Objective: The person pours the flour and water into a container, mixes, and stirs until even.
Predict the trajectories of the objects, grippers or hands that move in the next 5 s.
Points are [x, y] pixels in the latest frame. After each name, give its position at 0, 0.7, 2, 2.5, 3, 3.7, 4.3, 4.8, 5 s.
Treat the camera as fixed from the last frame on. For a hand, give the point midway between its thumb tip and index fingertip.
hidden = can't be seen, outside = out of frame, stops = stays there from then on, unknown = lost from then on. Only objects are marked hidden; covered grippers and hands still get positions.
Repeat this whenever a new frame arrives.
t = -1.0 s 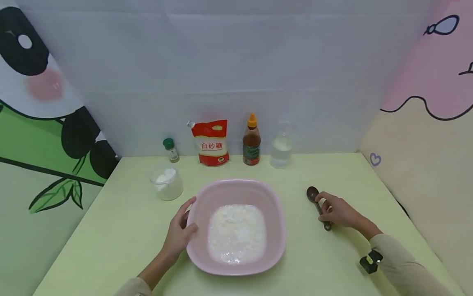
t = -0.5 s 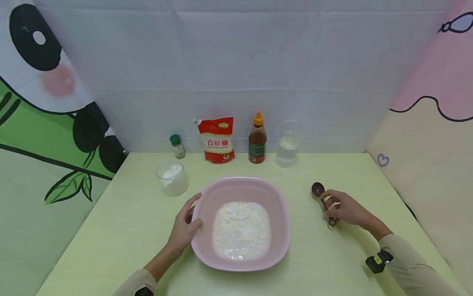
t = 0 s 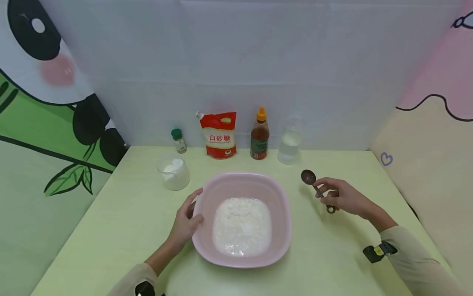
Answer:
dark brown measuring spoon: [316, 187] [272, 185] [248, 223] [241, 213] [248, 207] [240, 203] [248, 225] [242, 204] [253, 208]
right hand: [308, 192] [273, 186] [250, 218] [246, 210] [249, 206] [241, 203] [247, 219] [244, 203] [253, 205]

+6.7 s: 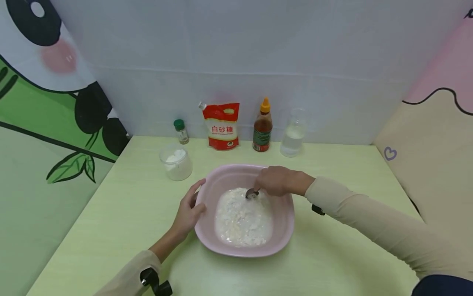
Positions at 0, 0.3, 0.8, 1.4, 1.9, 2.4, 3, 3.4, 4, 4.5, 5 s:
dark brown measuring spoon: [253, 193] [262, 199] [246, 209] [252, 227] [251, 195] [238, 218] [253, 219] [230, 217] [239, 195] [228, 207] [236, 207]
right hand: [253, 192] [262, 196] [249, 203] [251, 217] [250, 195] [240, 213] [252, 211] [230, 212] [241, 194] [232, 204] [237, 205]

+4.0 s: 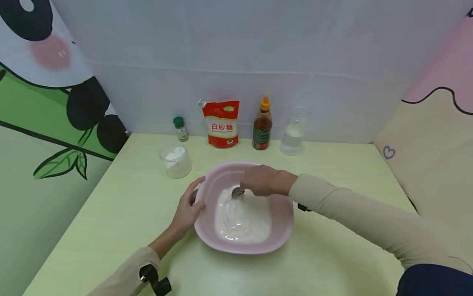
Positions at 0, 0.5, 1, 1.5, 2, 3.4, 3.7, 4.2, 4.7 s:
dark brown measuring spoon: [238, 192] [228, 204] [235, 204] [237, 192] [234, 220] [264, 193] [249, 213] [246, 188] [236, 209]
right hand: [240, 191] [231, 201] [236, 202] [239, 192] [234, 214] [264, 187] [248, 202] [247, 187] [239, 202]

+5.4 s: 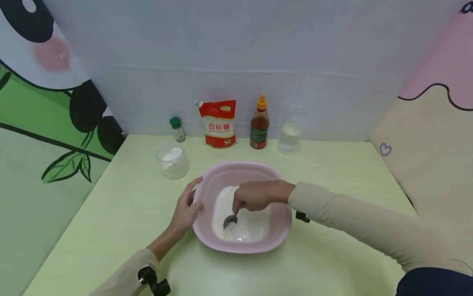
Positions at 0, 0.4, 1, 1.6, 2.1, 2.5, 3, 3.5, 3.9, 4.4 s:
dark brown measuring spoon: [232, 219] [247, 199] [222, 211] [228, 215] [236, 195] [227, 217] [235, 188] [251, 220] [222, 198] [226, 194]
right hand: [233, 210] [246, 195] [223, 205] [230, 206] [236, 192] [227, 209] [236, 186] [247, 209] [225, 195] [228, 191]

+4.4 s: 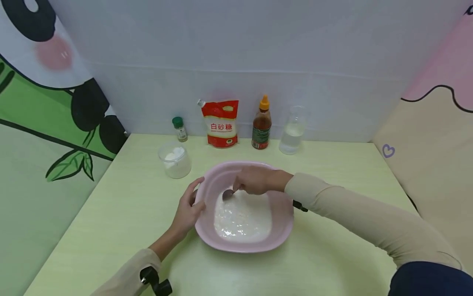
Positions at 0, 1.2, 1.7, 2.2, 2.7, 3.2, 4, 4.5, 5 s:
dark brown measuring spoon: [228, 194] [230, 190] [248, 216] [240, 189] [261, 218] [233, 193] [239, 216] [250, 203] [234, 200]
right hand: [230, 192] [233, 188] [244, 204] [242, 186] [256, 206] [235, 189] [236, 205] [246, 197] [238, 194]

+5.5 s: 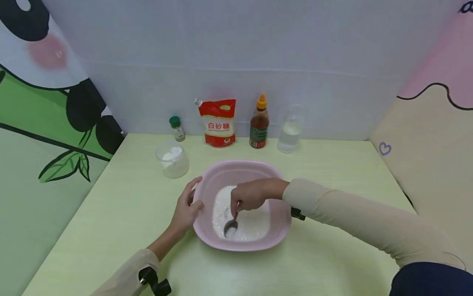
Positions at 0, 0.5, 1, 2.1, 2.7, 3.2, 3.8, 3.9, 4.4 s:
dark brown measuring spoon: [233, 223] [253, 218] [236, 199] [251, 221] [256, 204] [247, 208] [255, 214] [248, 219] [243, 206]
right hand: [232, 212] [246, 208] [235, 196] [245, 210] [253, 196] [245, 199] [247, 202] [245, 204] [243, 197]

